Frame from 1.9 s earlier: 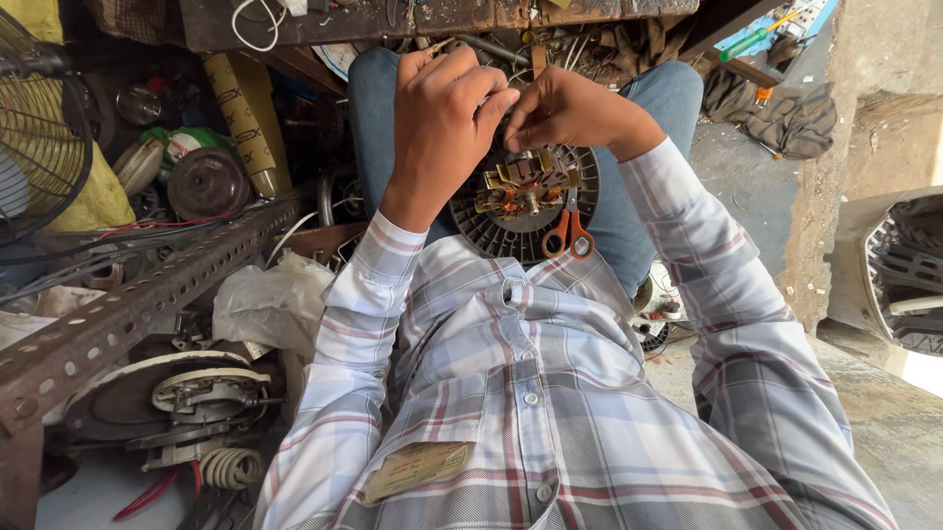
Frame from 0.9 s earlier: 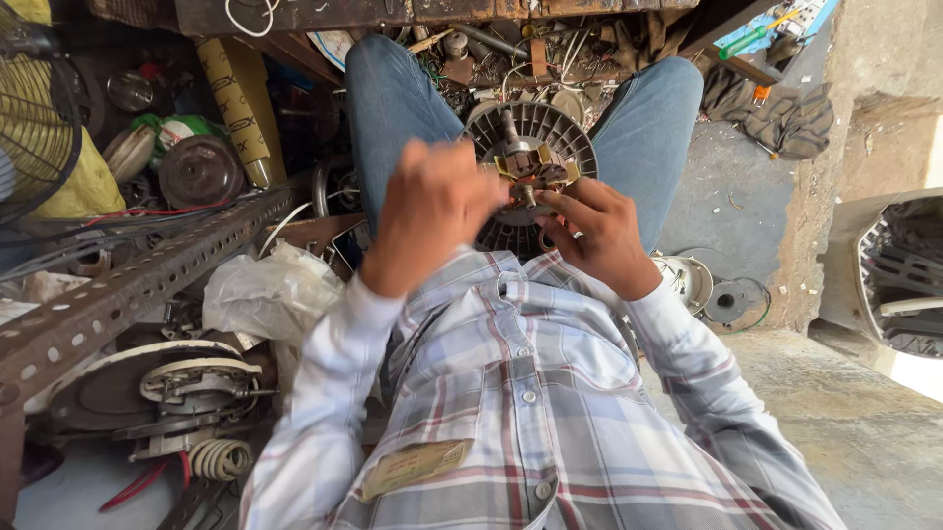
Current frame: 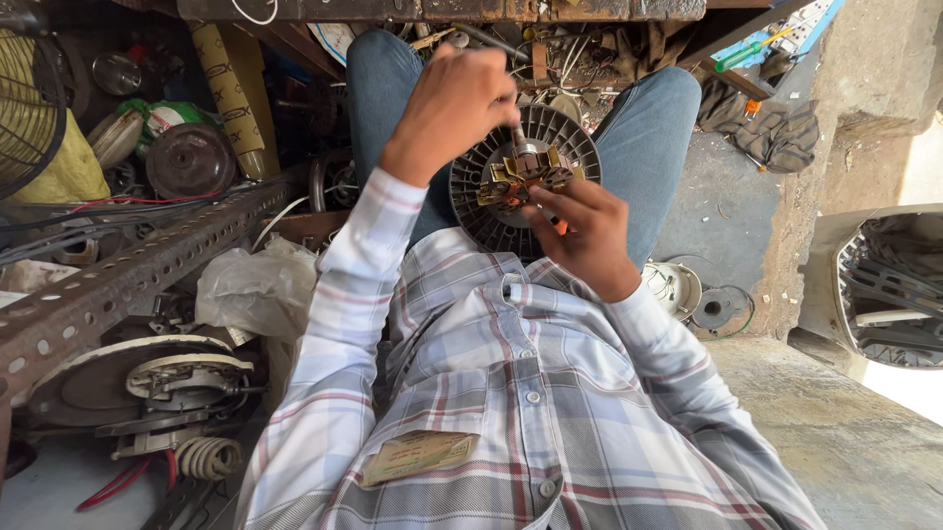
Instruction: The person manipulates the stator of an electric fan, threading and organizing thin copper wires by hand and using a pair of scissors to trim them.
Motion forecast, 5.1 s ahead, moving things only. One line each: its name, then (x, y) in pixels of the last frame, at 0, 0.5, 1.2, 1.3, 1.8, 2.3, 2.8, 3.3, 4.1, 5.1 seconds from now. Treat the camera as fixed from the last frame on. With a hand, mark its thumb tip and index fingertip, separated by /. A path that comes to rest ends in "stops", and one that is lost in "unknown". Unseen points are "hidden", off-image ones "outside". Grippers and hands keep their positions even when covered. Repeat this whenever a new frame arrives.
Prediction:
thin copper wire: (516, 132) hidden hidden hidden (491, 225) (514, 117) (402, 44) (419, 104) (439, 179) hidden
fan stator on round ribbed housing: (523, 177) (551, 168) (525, 179) (525, 179) (525, 179) (528, 178) (526, 179) (532, 181) (520, 166) (521, 168)
left hand: (519, 108)/(498, 107) (556, 173)/(544, 167) (502, 89)/(488, 88) (521, 70)/(509, 67) (532, 249)/(528, 249) (529, 117)/(507, 112) (501, 130)/(475, 121) (554, 78)/(541, 78) (530, 245)/(526, 236) (521, 223)/(514, 218)
right hand: (538, 207)/(546, 204) (545, 125)/(543, 119) (548, 206)/(560, 196) (557, 136)/(580, 140) (561, 139)/(563, 127) (536, 231)/(537, 200) (537, 219)/(536, 204) (530, 128)/(531, 121) (542, 181)/(555, 153) (545, 179)/(551, 157)

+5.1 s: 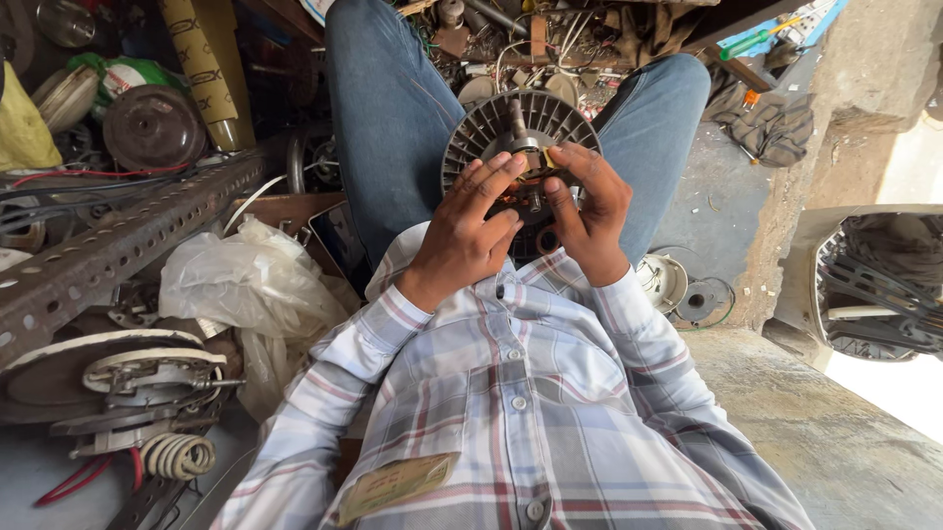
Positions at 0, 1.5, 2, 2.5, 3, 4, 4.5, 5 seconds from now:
thin copper wire: hidden hidden hidden (426, 142) (504, 85) hidden hidden hidden
fan stator on round ribbed housing: (522, 165) (520, 164) (522, 161) (527, 168) (524, 170) (533, 179) stops
left hand: (518, 224)/(510, 218) (524, 227)/(514, 223) (523, 225)/(514, 220) (503, 226)/(489, 228) (507, 68)/(487, 68) (512, 156)/(484, 156) (551, 95)/(540, 101) (504, 187)/(482, 196)
right hand: (547, 179)/(555, 155) (540, 177)/(571, 134) (542, 175)/(568, 130) (529, 221)/(541, 194) (534, 197)/(558, 180) (534, 235)/(541, 201) (541, 113)/(534, 99) (538, 238)/(540, 201)

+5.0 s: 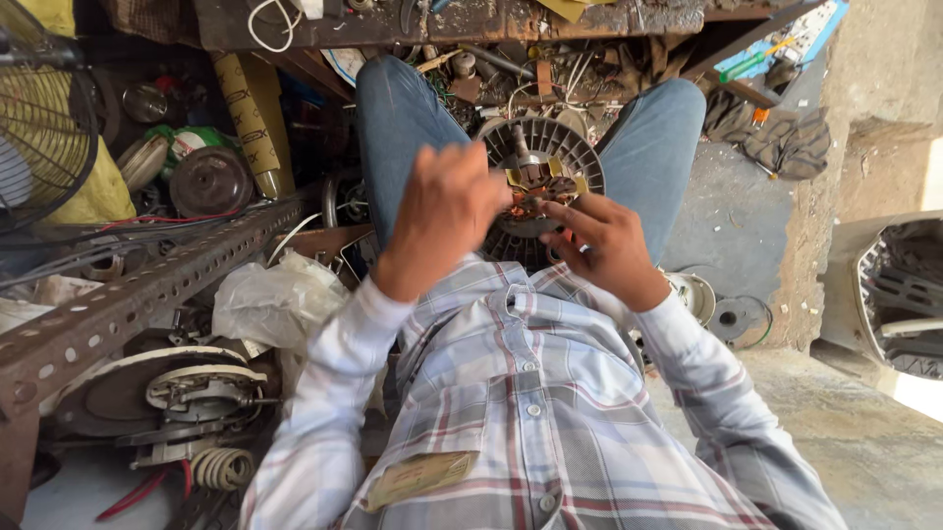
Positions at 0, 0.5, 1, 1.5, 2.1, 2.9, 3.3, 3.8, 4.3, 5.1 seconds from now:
thin copper wire: hidden hidden hidden hidden hidden (424, 166) (511, 123) (513, 119) (515, 115) hidden
left hand: (506, 195)/(487, 203) (547, 79)/(537, 81) (506, 214)/(495, 217) (560, 81)/(550, 79) (509, 155)/(489, 163) (527, 274)/(515, 271) (512, 130)/(498, 124) (551, 220)/(538, 227) (521, 119)/(499, 115) (521, 215)/(502, 219)
right hand: (543, 240)/(541, 205) (532, 122)/(530, 110) (546, 235)/(539, 208) (531, 133)/(522, 118) (544, 237)/(541, 207) (568, 154)/(570, 157) (549, 235)/(552, 208) (558, 159)/(544, 154) (559, 232)/(553, 209) (548, 237)/(545, 210)

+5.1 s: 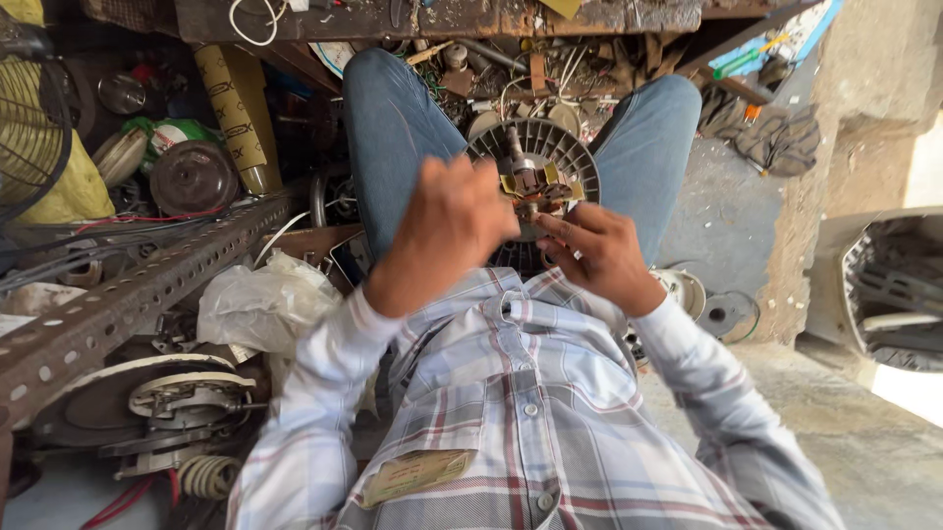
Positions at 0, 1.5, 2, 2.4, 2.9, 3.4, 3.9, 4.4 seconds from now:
thin copper wire: hidden (431, 157) (417, 165) (509, 122) (504, 126) (499, 130) (495, 135) hidden
left hand: (513, 223)/(494, 228) (552, 235)/(551, 204) (522, 295)/(503, 295) (511, 118)/(495, 112) (541, 187)/(531, 200) (488, 213)/(483, 220) (480, 123)/(475, 126) (542, 78)/(522, 84)
right hand: (541, 244)/(538, 217) (540, 148)/(534, 135) (541, 235)/(533, 210) (539, 233)/(546, 218) (537, 152)/(530, 147) (544, 235)/(537, 212) (531, 238)/(530, 204) (522, 142)/(520, 130)

